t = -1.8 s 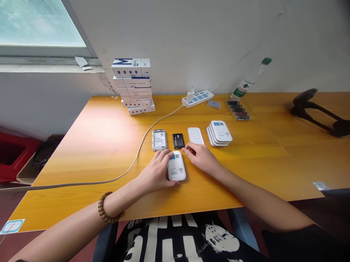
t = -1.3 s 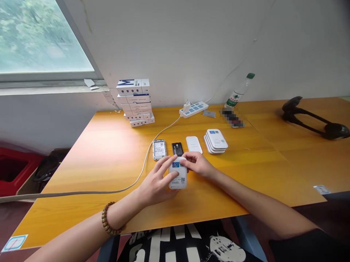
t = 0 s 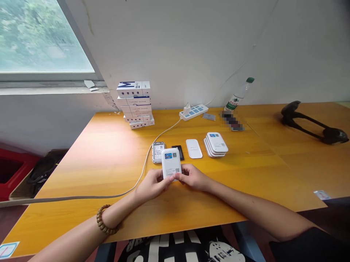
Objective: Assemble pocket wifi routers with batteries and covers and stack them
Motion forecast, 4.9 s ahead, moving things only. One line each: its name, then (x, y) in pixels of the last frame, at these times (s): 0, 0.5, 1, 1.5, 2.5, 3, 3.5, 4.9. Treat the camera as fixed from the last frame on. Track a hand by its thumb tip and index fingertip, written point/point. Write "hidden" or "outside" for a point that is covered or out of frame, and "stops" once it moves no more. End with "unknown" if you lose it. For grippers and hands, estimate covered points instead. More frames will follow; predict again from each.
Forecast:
white pocket wifi router: (171, 164) (177, 170) (220, 138) stops
pocket wifi router body: (158, 152) (158, 152) (158, 152) (160, 153) (165, 159) (165, 160) (167, 158) (172, 154)
black battery: (179, 151) (179, 151) (179, 151) (179, 151) (168, 148) (162, 155) (165, 157) (172, 152)
white router back cover: (194, 148) (194, 148) (194, 148) (194, 148) (194, 148) (194, 148) (194, 148) (184, 140)
left hand: (175, 177)/(167, 186) (178, 182)/(168, 192) (162, 164)/(162, 156) (160, 164)/(164, 157) (164, 169)/(163, 156) (165, 168)/(163, 150) (168, 168)/(166, 150) (172, 167)/(172, 146)
right hand: (172, 176)/(172, 180) (180, 185)/(170, 151) (221, 149)/(210, 127) (220, 151)/(209, 130) (172, 156)/(167, 146) (166, 162)/(160, 153) (169, 169)/(162, 153) (191, 140)/(191, 134)

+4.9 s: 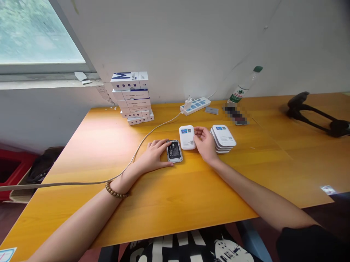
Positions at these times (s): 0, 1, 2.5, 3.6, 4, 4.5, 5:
pocket wifi router body: (174, 151) (173, 154) (173, 152) (176, 157) (173, 162) (172, 155) (172, 150)
white router back cover: (187, 137) (171, 150) (174, 152) (176, 157) (173, 162) (173, 154) (173, 150)
left hand: (174, 165)/(173, 142) (173, 166)/(171, 142) (172, 160)/(172, 146) (174, 166)/(174, 145) (173, 149)/(166, 158) (168, 142)/(165, 151) (172, 150)/(174, 149)
right hand: (193, 136)/(194, 130) (177, 148)/(175, 143) (177, 158)/(174, 135) (175, 147)/(176, 147) (173, 152)/(174, 150) (171, 162)/(169, 157) (174, 151)/(171, 150)

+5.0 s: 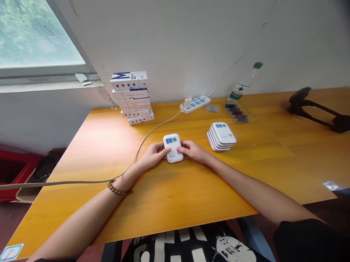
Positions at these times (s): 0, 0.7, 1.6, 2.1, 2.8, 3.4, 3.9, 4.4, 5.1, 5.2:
pocket wifi router body: (173, 148) (173, 147) (175, 152) (177, 159) (175, 152) (181, 154) (173, 152) stops
left hand: (173, 148)/(174, 148) (172, 149)/(172, 149) (180, 171)/(174, 135) (180, 178)/(180, 143) (179, 171)/(174, 139) (179, 165)/(175, 140) (171, 146)/(169, 140) (171, 147)/(170, 140) (171, 148)/(170, 144) (170, 149)/(170, 148)
right hand: (174, 149)/(171, 148) (174, 150)/(171, 147) (174, 159)/(167, 146) (177, 146)/(173, 154) (175, 171)/(166, 151) (179, 145)/(175, 158) (174, 161)/(169, 150) (174, 161)/(170, 151) (174, 163)/(170, 152) (175, 164)/(169, 153)

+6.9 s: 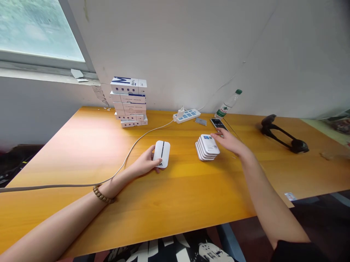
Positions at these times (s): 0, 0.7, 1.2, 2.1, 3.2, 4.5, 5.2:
pocket wifi router body: (161, 154) (161, 154) (167, 161) (166, 161) (163, 154) (165, 158) (164, 158)
left hand: (165, 160)/(163, 149) (166, 160)/(162, 151) (169, 166)/(167, 156) (169, 166)/(165, 157) (165, 158)/(165, 151) (166, 163)/(168, 153) (167, 163)/(168, 153)
right hand: (210, 134)/(212, 129) (171, 152)/(169, 144) (174, 152)/(171, 147) (172, 150)/(169, 149) (162, 173)/(167, 141) (164, 180)/(166, 143) (163, 178)/(165, 143)

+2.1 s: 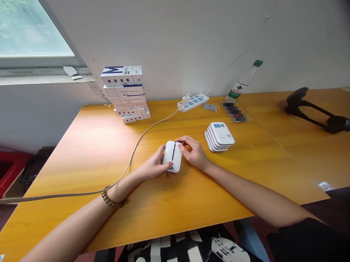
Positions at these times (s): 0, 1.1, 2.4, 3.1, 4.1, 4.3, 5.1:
pocket wifi router body: (173, 156) (169, 149) (171, 153) (170, 153) (173, 151) (168, 149) (168, 150)
left hand: (177, 162)/(172, 151) (171, 154)/(171, 145) (173, 159)/(175, 147) (173, 159)/(175, 147) (176, 159)/(174, 142) (173, 153)/(168, 139) (175, 156)/(164, 138)
right hand: (179, 144)/(175, 143) (170, 170)/(172, 134) (173, 177)/(171, 137) (171, 175)/(171, 136) (171, 169)/(176, 131) (173, 165)/(169, 136) (177, 165)/(172, 141)

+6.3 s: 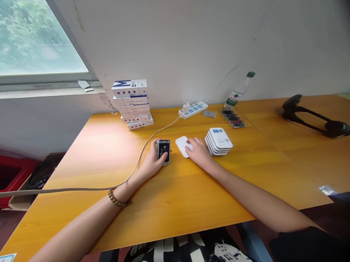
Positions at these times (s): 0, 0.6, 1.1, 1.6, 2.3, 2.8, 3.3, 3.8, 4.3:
pocket wifi router body: (163, 151) (172, 167) (176, 166) (177, 166) (159, 151) (160, 153) stops
black battery: (163, 150) (172, 165) (175, 165) (177, 165) (175, 151) stops
white router back cover: (184, 146) (188, 144) (188, 144) (188, 144) (188, 148) (188, 150) stops
left hand: (168, 154)/(162, 140) (178, 177)/(176, 152) (175, 179)/(176, 150) (175, 178)/(177, 149) (161, 163)/(163, 142) (165, 164)/(164, 142) (169, 162)/(168, 149) stops
right hand: (187, 146)/(185, 143) (174, 160)/(171, 157) (175, 154)/(174, 155) (176, 155)/(178, 156) (179, 147)/(175, 145) (189, 147)/(185, 143) (208, 146)/(218, 127) (209, 147)/(224, 126) (209, 151)/(231, 132)

